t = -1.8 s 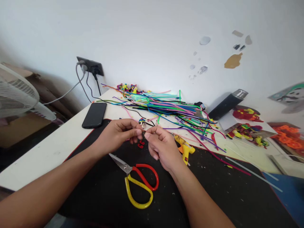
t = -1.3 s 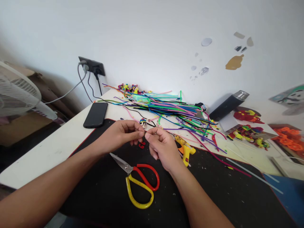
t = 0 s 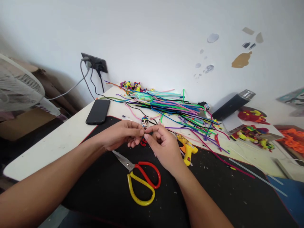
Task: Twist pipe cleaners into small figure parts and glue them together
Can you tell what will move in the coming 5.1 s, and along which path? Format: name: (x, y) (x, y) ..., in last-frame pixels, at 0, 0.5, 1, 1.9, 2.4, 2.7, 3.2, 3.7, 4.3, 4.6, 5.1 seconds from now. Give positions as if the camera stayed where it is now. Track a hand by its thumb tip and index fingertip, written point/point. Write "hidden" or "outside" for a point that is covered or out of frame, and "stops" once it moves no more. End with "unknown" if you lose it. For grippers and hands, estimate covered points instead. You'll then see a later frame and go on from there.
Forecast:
thin yellowish pipe cleaner strand: (144, 132) (146, 132) (148, 129) (147, 129) (150, 129) (150, 129) (148, 130) stops
left hand: (149, 134)/(141, 138) (149, 133)/(141, 138) (148, 131)/(148, 131) (136, 153)/(138, 156) (139, 142)/(140, 143) (144, 133)/(145, 133) (144, 133)/(145, 136) (143, 133)/(143, 135) (144, 132)/(144, 135) (142, 132)/(145, 135) (141, 134)/(143, 138)
right hand: (145, 135)/(146, 134) (147, 134)/(146, 134) (151, 132)/(151, 134) (149, 130)/(150, 133) (152, 129)/(152, 132) (152, 129)/(152, 132) (149, 131)/(149, 134) (148, 130)/(150, 133) stops

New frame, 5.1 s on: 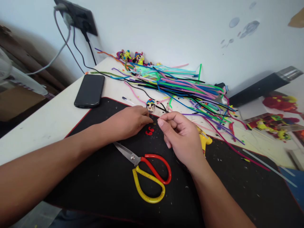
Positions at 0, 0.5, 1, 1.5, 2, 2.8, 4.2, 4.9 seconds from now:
thin yellowish pipe cleaner strand: (157, 118) (158, 118) (160, 118) (164, 116) (162, 116) (160, 117) (165, 114) (160, 114)
left hand: (147, 122)/(149, 126) (145, 125)/(148, 128) (143, 122)/(152, 125) (147, 118)/(151, 122) (150, 121)/(149, 125) (149, 121)/(149, 125) (151, 121)/(151, 124) (161, 112)/(153, 116)
right hand: (158, 119)/(160, 123) (158, 118)/(160, 123) (162, 117)/(161, 122) (165, 114)/(165, 119) (163, 114)/(163, 120) (160, 114)/(161, 122) (166, 111)/(166, 119) (163, 117)/(162, 121)

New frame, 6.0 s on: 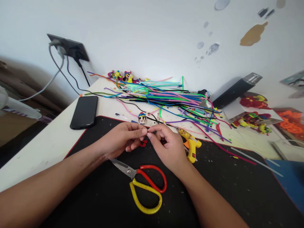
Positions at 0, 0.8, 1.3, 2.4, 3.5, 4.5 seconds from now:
left hand: (152, 132)/(144, 138) (149, 131)/(141, 138) (150, 133)/(141, 140) (153, 131)/(145, 140) (152, 131)/(146, 135) (146, 133)/(147, 134)

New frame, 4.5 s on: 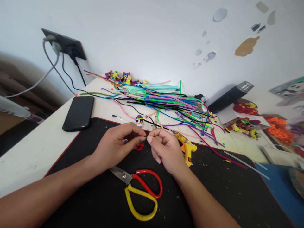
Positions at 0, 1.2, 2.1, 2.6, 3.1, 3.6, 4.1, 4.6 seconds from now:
thin yellowish pipe cleaner strand: (147, 137) (146, 140) (145, 141) (145, 139) (146, 136) (145, 138) (144, 140) (142, 143)
left hand: (144, 137)/(144, 139) (141, 139)/(145, 144) (140, 139)/(145, 146) (141, 137)/(145, 142) (146, 136)/(143, 140) (150, 141)/(142, 142) (146, 144)/(141, 144) (143, 146)/(139, 147)
right hand: (147, 137)/(149, 141) (145, 140)/(147, 142) (144, 141)/(147, 143) (145, 139)/(148, 142) (147, 136)/(149, 141) (146, 137)/(148, 141) (143, 140)/(147, 143) (141, 143)/(145, 145)

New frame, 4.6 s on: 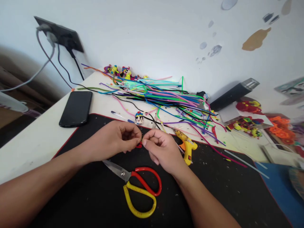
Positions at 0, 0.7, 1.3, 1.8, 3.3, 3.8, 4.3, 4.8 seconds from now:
thin yellowish pipe cleaner strand: (142, 141) (143, 139) (144, 139) (144, 138) (148, 130) (149, 130) (149, 130) (151, 127)
left hand: (143, 144)/(138, 145) (145, 140)/(141, 142) (143, 138)/(141, 142) (142, 137)/(142, 142) (142, 135)/(139, 138) (139, 134)/(138, 139) (139, 135)/(138, 138) (135, 130)/(137, 132)
right hand: (141, 141)/(145, 143) (143, 139)/(146, 142) (144, 139)/(147, 141) (144, 139)/(147, 141) (151, 129)/(150, 134) (152, 129)/(151, 134) (151, 129)/(150, 133) (154, 126)/(153, 131)

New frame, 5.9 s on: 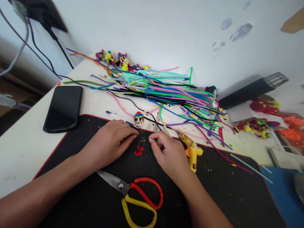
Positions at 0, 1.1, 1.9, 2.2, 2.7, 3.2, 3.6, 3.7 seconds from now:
thin yellowish pipe cleaner strand: (149, 137) (145, 141) (144, 147) (143, 147) (143, 146) (143, 148) stops
left hand: (136, 135)/(137, 137) (137, 138)/(139, 139) (144, 148)/(140, 150) (144, 149)/(139, 152) (145, 148)/(140, 151) (145, 149)/(140, 152) (140, 151)/(138, 153) (140, 152)/(138, 154)
right hand: (152, 140)/(149, 142) (149, 144)/(146, 144) (144, 149)/(146, 148) (143, 149)/(145, 149) (142, 148)/(145, 149) (143, 151)/(145, 151) stops

